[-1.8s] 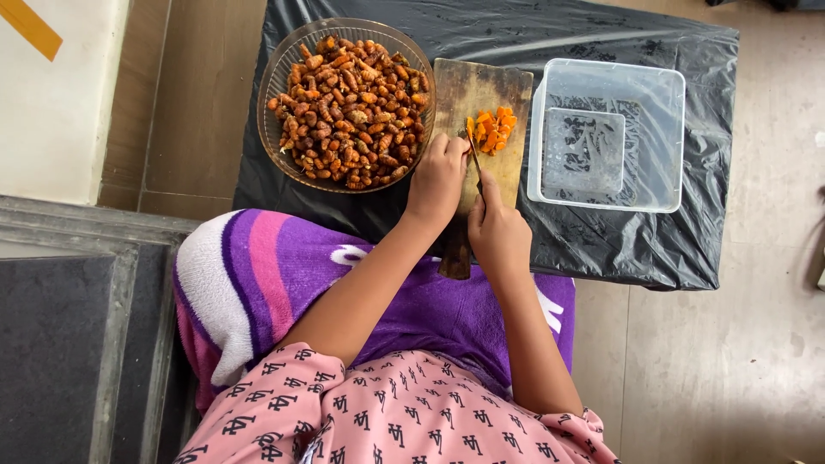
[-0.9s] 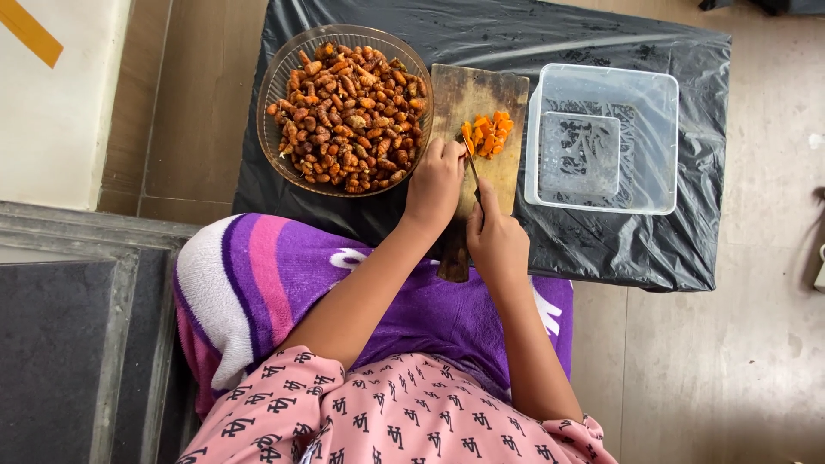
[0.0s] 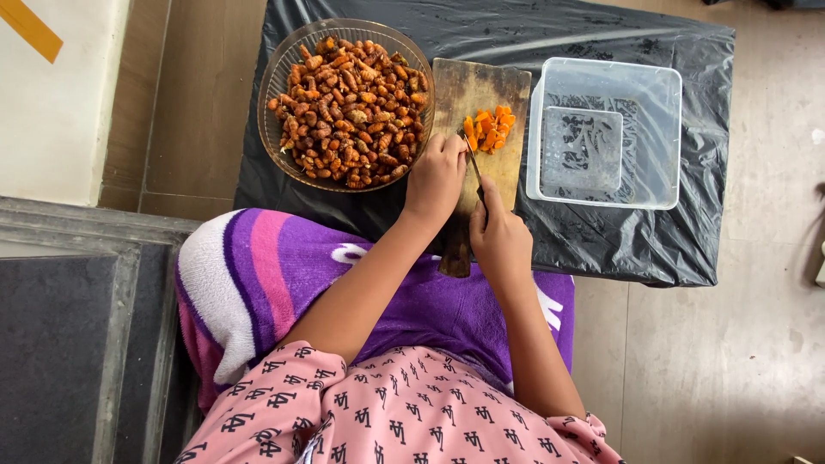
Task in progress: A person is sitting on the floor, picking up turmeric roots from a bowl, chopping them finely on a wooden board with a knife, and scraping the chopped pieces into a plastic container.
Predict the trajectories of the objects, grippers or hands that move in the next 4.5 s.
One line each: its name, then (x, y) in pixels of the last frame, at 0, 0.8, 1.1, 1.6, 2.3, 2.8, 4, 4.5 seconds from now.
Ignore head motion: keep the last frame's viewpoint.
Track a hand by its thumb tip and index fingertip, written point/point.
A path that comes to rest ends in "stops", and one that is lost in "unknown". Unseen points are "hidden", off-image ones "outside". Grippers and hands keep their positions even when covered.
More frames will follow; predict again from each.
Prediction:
right hand: (481, 207)/(483, 178) (485, 210)/(487, 184) (479, 207)/(481, 178) (474, 201)/(478, 173) (475, 200)/(477, 169) (482, 215)/(484, 189) (475, 193)/(478, 162) (483, 213)/(485, 181)

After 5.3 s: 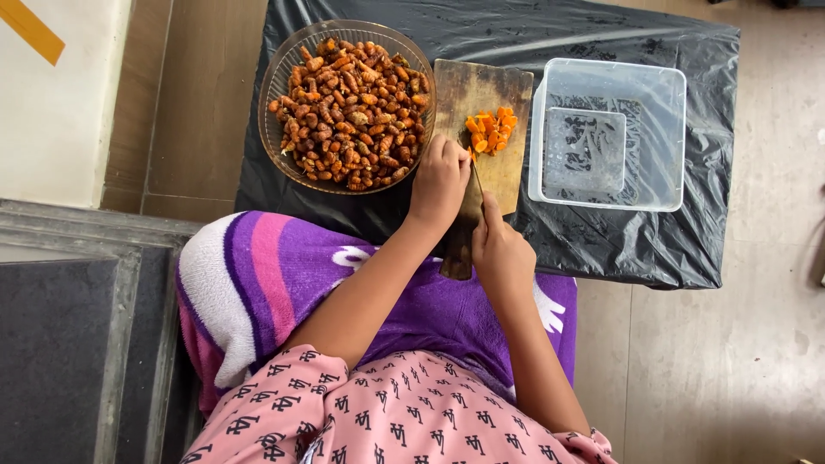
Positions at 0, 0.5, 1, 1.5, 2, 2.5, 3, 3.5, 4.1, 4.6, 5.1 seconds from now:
small black-handled knife: (480, 186) (479, 180) (475, 170) (475, 175) (478, 182) (473, 168) (492, 179) (476, 179) stops
left hand: (464, 159)/(457, 166) (465, 159)/(458, 165) (462, 160)/(457, 164) (462, 157)/(457, 162) (460, 161)/(456, 164) (460, 161)/(455, 163) (470, 155)/(462, 161) (425, 101)/(428, 98) (408, 122)/(414, 97) (407, 131)/(406, 123) (403, 126)/(400, 117)
right hand: (482, 225)/(485, 193) (484, 219)/(487, 186) (480, 208)/(481, 176) (477, 212)/(481, 184) (483, 219)/(484, 189) (477, 204)/(480, 174) (494, 213)/(499, 186) (485, 201)/(492, 184) (485, 209)/(493, 192) stops

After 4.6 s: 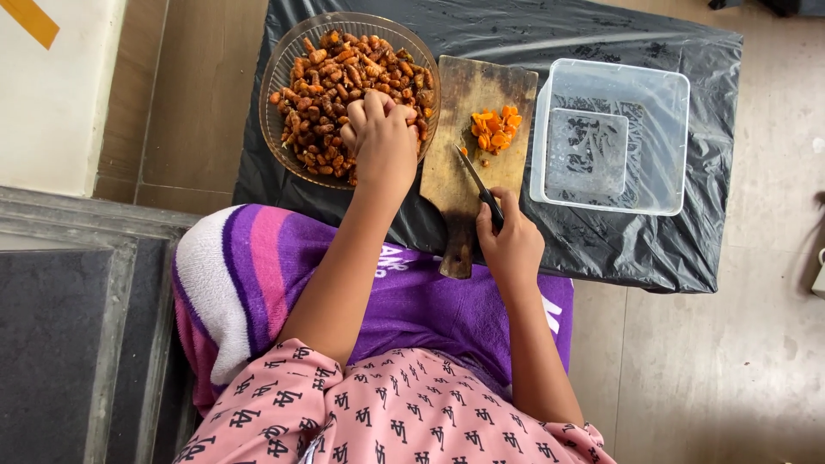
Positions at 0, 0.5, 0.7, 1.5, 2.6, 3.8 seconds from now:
left hand: (412, 129)/(412, 121) (409, 124)/(406, 114) (411, 110)/(404, 113) (471, 164)/(466, 159) stops
right hand: (485, 207)/(491, 196) (486, 210)/(494, 193) (486, 210)/(494, 193) (492, 208)/(498, 195) (488, 209)/(491, 178) (485, 208)/(488, 181)

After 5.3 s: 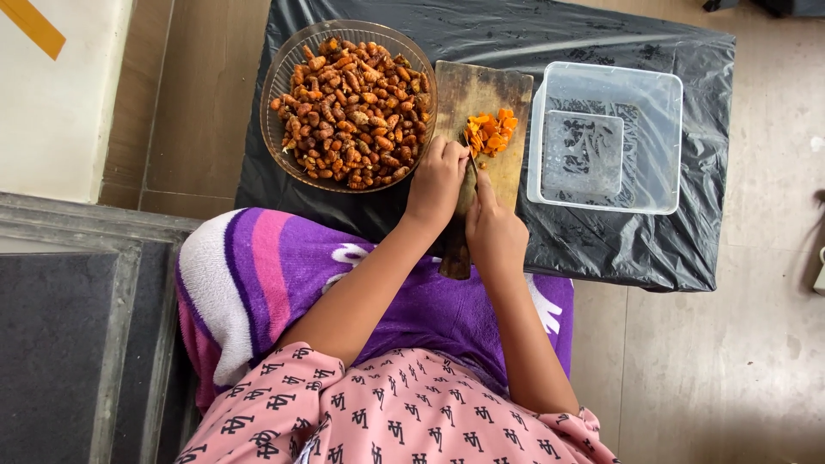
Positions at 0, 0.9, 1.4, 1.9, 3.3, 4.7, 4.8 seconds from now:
small black-handled knife: (476, 166) (474, 164) (481, 177) (472, 164) (480, 183) (472, 175) (481, 168)
left hand: (466, 157)/(458, 161) (462, 156)/(456, 163) (460, 157)/(456, 163) (462, 158)/(457, 161) (461, 161)/(456, 165) (459, 79)/(450, 83) (452, 68)/(438, 65)
right hand: (478, 200)/(482, 170) (477, 197)/(480, 170) (486, 214)/(489, 183) (476, 199)/(480, 169) (484, 218)/(487, 190) (480, 199)/(486, 176) (487, 194)/(494, 173)

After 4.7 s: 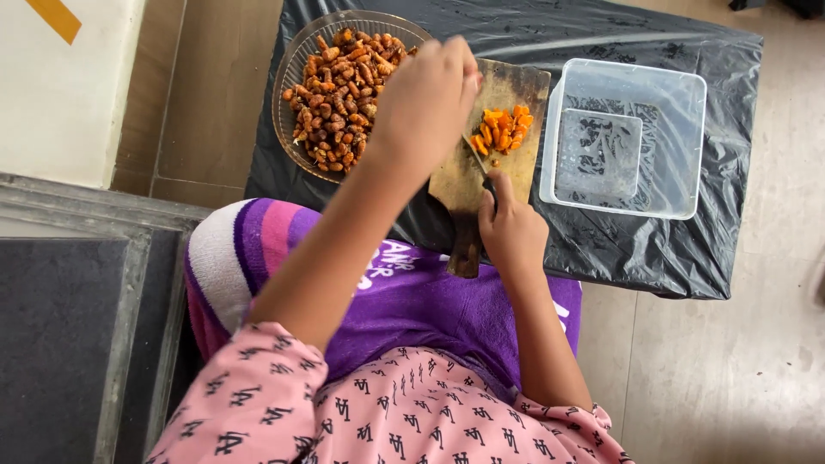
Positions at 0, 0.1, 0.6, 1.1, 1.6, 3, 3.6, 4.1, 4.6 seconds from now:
small black-handled knife: (482, 173) (491, 166) (493, 168) (492, 170) (506, 180) (496, 171) (495, 173) (491, 169) (487, 160)
orange turmeric root: hidden hidden hidden (441, 113) (487, 146) (490, 141) (488, 139) stops
left hand: (471, 74)/(462, 78) (465, 63)/(451, 60) (386, 142)/(407, 134) (430, 114)/(435, 110) (472, 149)/(473, 152) (474, 141)/(469, 151) stops
right hand: (489, 197)/(496, 174) (496, 192)/(504, 171) (498, 190)/(507, 169) (496, 194)/(503, 173) (506, 197)/(514, 184) (499, 200)/(502, 167) (496, 202)/(498, 173) (495, 202)/(497, 169) (490, 187)/(492, 157)

